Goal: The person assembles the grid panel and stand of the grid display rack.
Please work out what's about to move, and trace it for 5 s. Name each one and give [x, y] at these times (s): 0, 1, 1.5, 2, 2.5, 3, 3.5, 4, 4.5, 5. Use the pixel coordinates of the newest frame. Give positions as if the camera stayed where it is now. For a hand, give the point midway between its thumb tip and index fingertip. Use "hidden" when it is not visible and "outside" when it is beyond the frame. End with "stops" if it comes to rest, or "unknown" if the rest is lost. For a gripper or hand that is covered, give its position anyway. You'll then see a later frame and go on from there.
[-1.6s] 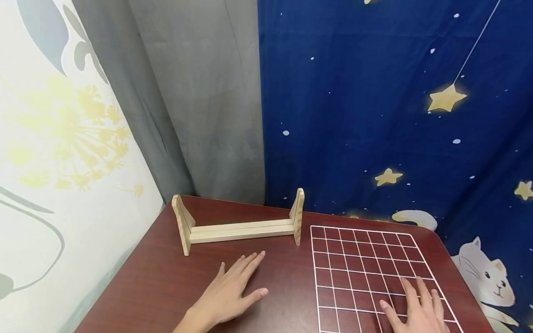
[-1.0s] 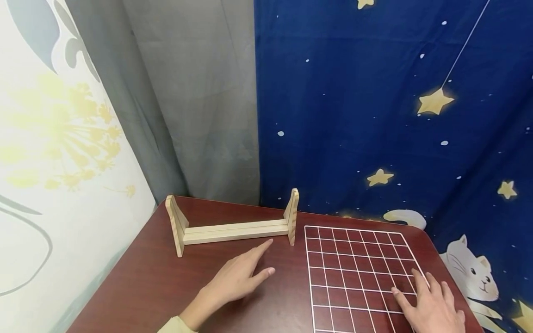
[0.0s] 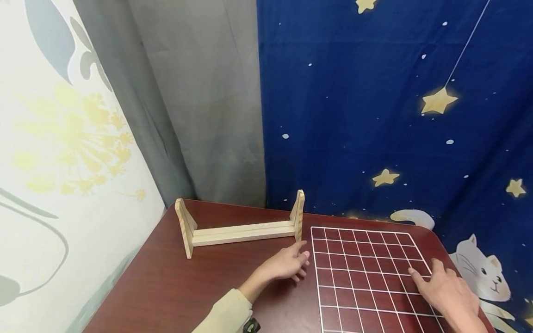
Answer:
white wire grid panel: [375, 277] [375, 277] [375, 277] [375, 277] [374, 276] [375, 275] [378, 274] [377, 268] [374, 261] [370, 254]
left hand: [305, 249] [312, 243] [313, 249] [314, 250] [314, 247] [314, 248] [315, 248] [314, 242] [309, 232] [305, 220]
right hand: [421, 274] [419, 265] [416, 257] [418, 262] [419, 263] [420, 266] unknown

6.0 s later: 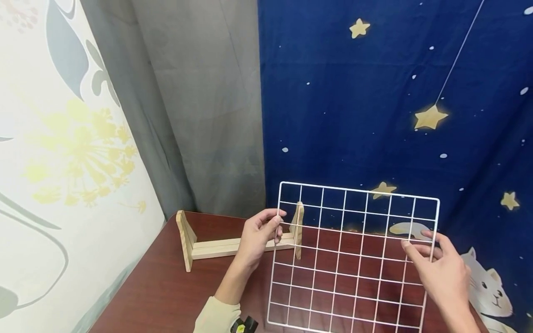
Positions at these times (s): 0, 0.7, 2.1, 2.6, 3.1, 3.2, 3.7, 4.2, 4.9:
white wire grid panel: [351, 260] [341, 249] [332, 235] [328, 232] [327, 231] stops
left hand: [279, 216] [263, 212] [255, 206] [255, 206] [256, 207] [256, 206] [257, 206] [256, 206] [253, 203]
right hand: [411, 237] [406, 231] [421, 236] [372, 244] [327, 230] [323, 227] [315, 218] stops

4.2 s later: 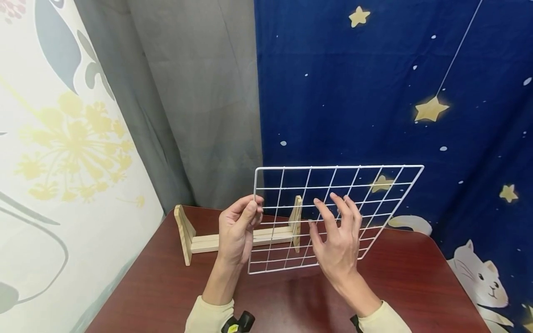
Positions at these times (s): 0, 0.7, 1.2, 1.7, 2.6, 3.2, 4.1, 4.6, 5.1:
white wire grid panel: [322, 224] [322, 225] [326, 226] [333, 226] [344, 223] [349, 222] [349, 226] [351, 226] [354, 226]
left hand: [253, 202] [251, 199] [247, 198] [238, 196] [182, 190] [159, 202] [175, 210] [179, 210] [186, 211]
right hand: [310, 210] [311, 212] [311, 214] [314, 213] [329, 212] [339, 213] [340, 216] [342, 217] [345, 217]

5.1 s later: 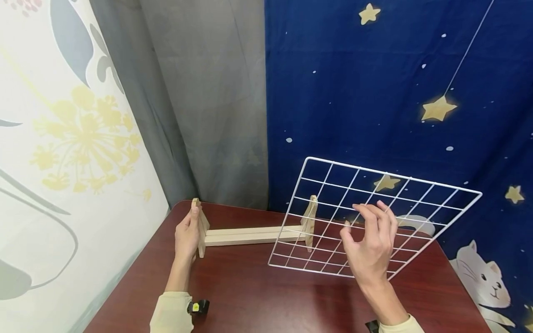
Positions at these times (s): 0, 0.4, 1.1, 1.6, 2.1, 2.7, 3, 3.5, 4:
white wire grid panel: [360, 224] [365, 222] [367, 218] [369, 217] [366, 218] [363, 218] [361, 214] [357, 197] [356, 183]
wooden rack stand: [255, 236] [263, 237] [277, 238] [285, 240] [292, 241] [300, 243] [303, 244] [307, 246] [307, 246]
left hand: [192, 206] [201, 207] [217, 208] [228, 207] [234, 207] [240, 207] [245, 207] [250, 209] [251, 209]
right hand: [350, 215] [354, 213] [353, 211] [355, 212] [353, 212] [352, 208] [350, 204] [346, 189] [342, 174]

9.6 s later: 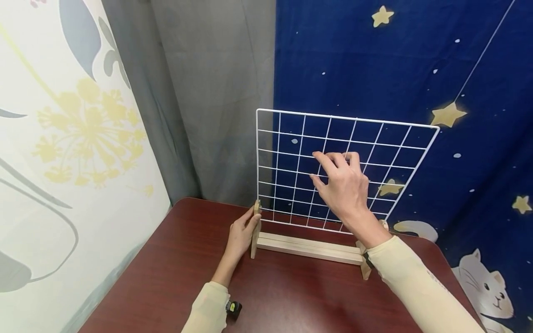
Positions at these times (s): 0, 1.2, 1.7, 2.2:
left hand: [253, 210] [253, 178] [264, 161] [265, 165]

